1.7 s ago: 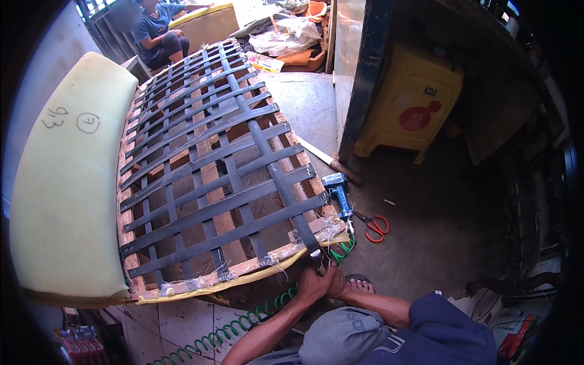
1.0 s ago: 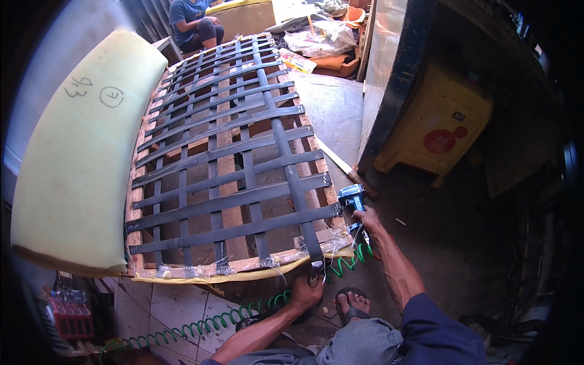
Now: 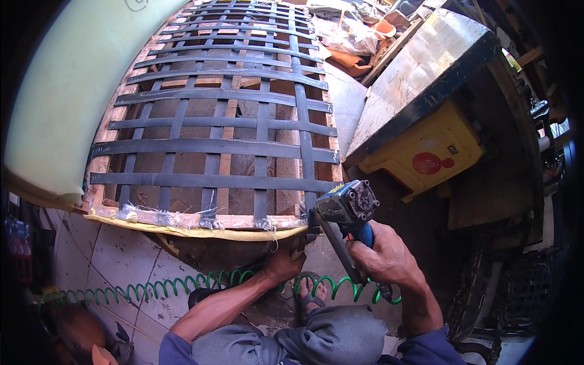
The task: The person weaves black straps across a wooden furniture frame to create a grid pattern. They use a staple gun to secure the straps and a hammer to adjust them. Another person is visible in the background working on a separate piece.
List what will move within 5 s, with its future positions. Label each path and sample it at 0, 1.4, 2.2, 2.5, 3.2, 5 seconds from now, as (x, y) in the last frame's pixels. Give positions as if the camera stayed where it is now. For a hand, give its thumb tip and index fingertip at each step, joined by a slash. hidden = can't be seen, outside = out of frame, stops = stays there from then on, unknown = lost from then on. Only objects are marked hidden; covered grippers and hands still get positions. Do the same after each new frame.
blue pneumatic staple gun: (349, 217) (357, 239) (370, 278) stops
wooden-handled pincers: (299, 246) (300, 247) (300, 277) (308, 292) (309, 288) (312, 283)
orange-handled scissors: (347, 235) (347, 235) (347, 235) (347, 235) (366, 220) (359, 229)
green coiled air hose: (203, 282) (193, 297) (245, 301) (278, 305) stops
long black rubber strap: (306, 141) (306, 135) (291, 150) (288, 154) (289, 145) (300, 101)
left hand: (302, 254)/(303, 233) (305, 254)/(307, 234) (306, 276)/(300, 280) (317, 269)/(314, 283) (317, 262)/(312, 276) (324, 283)/(318, 283)
right hand: (354, 245)/(351, 240) (358, 251)/(359, 255) (362, 281)/(359, 282) (350, 262)/(356, 261) (362, 230)/(362, 219) (345, 241)/(361, 223)

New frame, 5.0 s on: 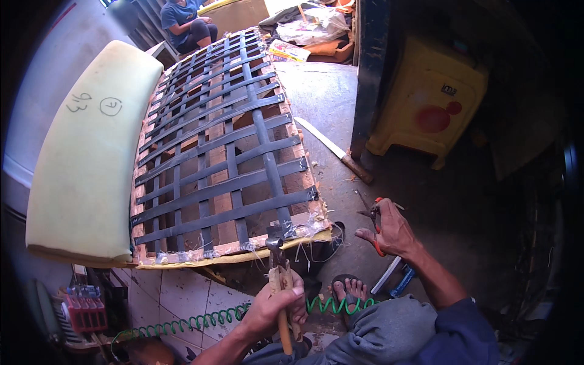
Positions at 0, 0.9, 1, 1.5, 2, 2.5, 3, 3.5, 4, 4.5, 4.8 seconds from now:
wooden-handled pincers: (281, 290) (379, 201) (323, 110) (235, 64) (395, 197) (369, 236) stops
orange-handled scissors: (375, 219) (377, 235) stops
white cigarette: (399, 206) (399, 206) (399, 206) (399, 206) (399, 206) (399, 206) (354, 163) (308, 305) (327, 325) (309, 294) (309, 294)
left hand: (301, 289)/(302, 289) (285, 142)/(254, 127) (289, 143)/(256, 126) (287, 142)/(261, 126) (275, 142)/(265, 126) (271, 152)/(262, 136) (239, 178)/(230, 174) (247, 171)/(237, 176) (245, 173)/(236, 178) (239, 173)/(236, 177) (239, 172)/(236, 176)
right hand: (362, 236)/(378, 211) (374, 212)/(368, 186) (330, 139)/(320, 96) (257, 59)/(263, 55) (389, 210)/(395, 202) (396, 206)/(395, 200) (364, 175)/(369, 166) outside outside outside outside

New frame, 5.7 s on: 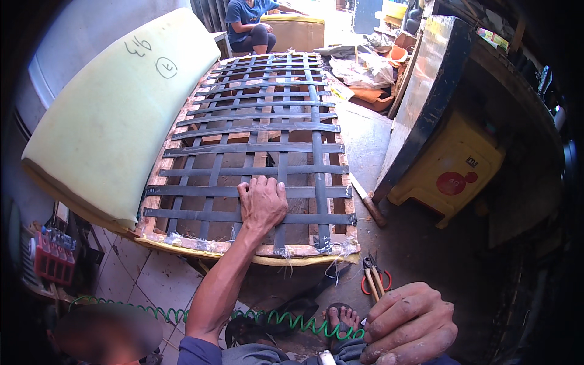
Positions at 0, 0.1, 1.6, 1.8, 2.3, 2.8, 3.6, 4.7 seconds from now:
white cigarette: (326, 358) (326, 358) (326, 358) (326, 358) (326, 358) (326, 358) (326, 358) (376, 325)
left hand: (281, 185)/(274, 188) (282, 185)/(274, 188) (317, 128)/(308, 116) (308, 149)/(299, 131) (303, 156)/(294, 140) (300, 158)/(292, 142) (299, 153)/(290, 142) (271, 215)/(264, 223)
right hand: outside/(389, 362) outside/(384, 364) (429, 253)/(426, 239) (424, 273)/(421, 252) outside/(380, 341) outside outside (388, 350)/(375, 310)

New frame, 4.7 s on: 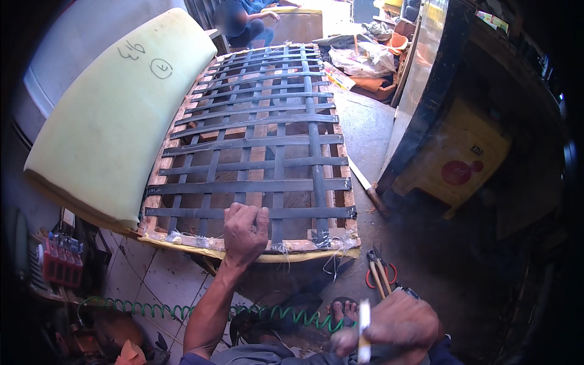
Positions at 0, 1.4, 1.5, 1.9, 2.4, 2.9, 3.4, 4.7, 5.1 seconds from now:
wooden-handled pincers: (380, 274) (315, 238) (305, 234) (306, 232) (332, 262) (329, 270) (329, 274) (359, 280) (378, 292)
worn black rubber strap: (279, 172) (287, 174) (286, 169) (286, 170) (293, 196) (299, 198) (298, 200) (287, 166) (293, 153)
left hand: (267, 210)/(261, 219) (295, 221)/(281, 220) (297, 222)/(283, 220) (300, 221)/(286, 219) (293, 203)/(281, 220) (282, 220)/(278, 222) (288, 245)/(297, 231) (272, 213)/(276, 206) (299, 169)/(283, 173)
right hand: (380, 354)/(365, 313) (342, 233)/(337, 226) (322, 228)/(329, 223) (320, 239)/(340, 233) (316, 274)/(329, 279) (323, 286)/(335, 288) (323, 289)/(332, 284) (370, 291)/(367, 284) (381, 304)/(383, 297)

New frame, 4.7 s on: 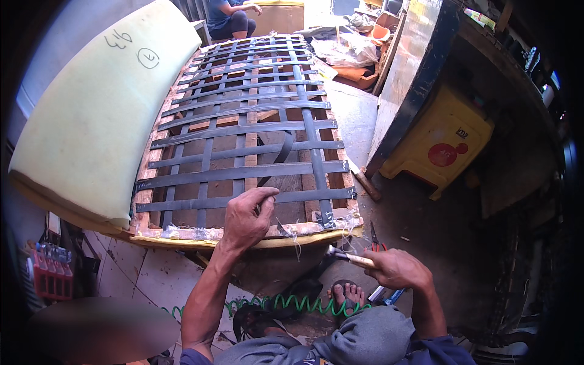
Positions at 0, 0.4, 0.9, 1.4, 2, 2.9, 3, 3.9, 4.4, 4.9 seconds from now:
wooden-handled pincers: (360, 261) (374, 275) (369, 277) (362, 273) (341, 215) (327, 208) (330, 211) (334, 217) (316, 232) (389, 255)
worn black rubber strap: (285, 151) (286, 140) (241, 143) (266, 139) stops
left hand: (272, 199)/(275, 192) (294, 155)/(277, 159) (231, 142)/(220, 144) (278, 213)/(273, 203) (288, 238)/(282, 222) (286, 240)/(278, 215) (286, 242)/(279, 217) (274, 247)/(273, 238) (276, 248)/(272, 238) (313, 240)/(297, 225)
right hand: (372, 271)/(368, 264) (379, 286)/(380, 279) (373, 288)/(374, 281) (364, 285)/(367, 276) (363, 217)/(353, 206) (325, 208)/(328, 199) (331, 212)/(339, 206) (326, 235)/(330, 220) (320, 248)/(331, 236) (378, 262)/(383, 259)

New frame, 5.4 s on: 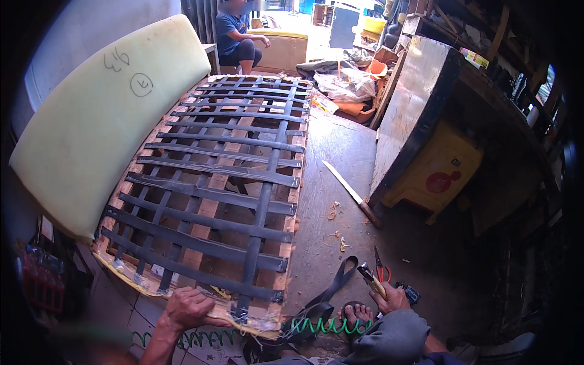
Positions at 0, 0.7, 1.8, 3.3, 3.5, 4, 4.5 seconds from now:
wooden-handled pincers: (377, 286) (369, 203) (295, 83) (310, 88) (303, 85) (307, 90) (301, 81)
wooden sofa frame with webbing and foam back: (187, 169) (204, 173) stops
left hand: (230, 323)/(203, 309) (224, 258)/(213, 253) (301, 95)/(301, 97) (301, 94)/(302, 94) (300, 94)/(301, 92) (292, 88)/(293, 88) (280, 88)/(284, 88)
right hand: (372, 295)/(378, 288) (379, 209)/(374, 197) (306, 79)/(304, 80) (315, 89)/(312, 90) (310, 80)/(305, 84) (316, 98)/(299, 94) (307, 78)/(303, 76)

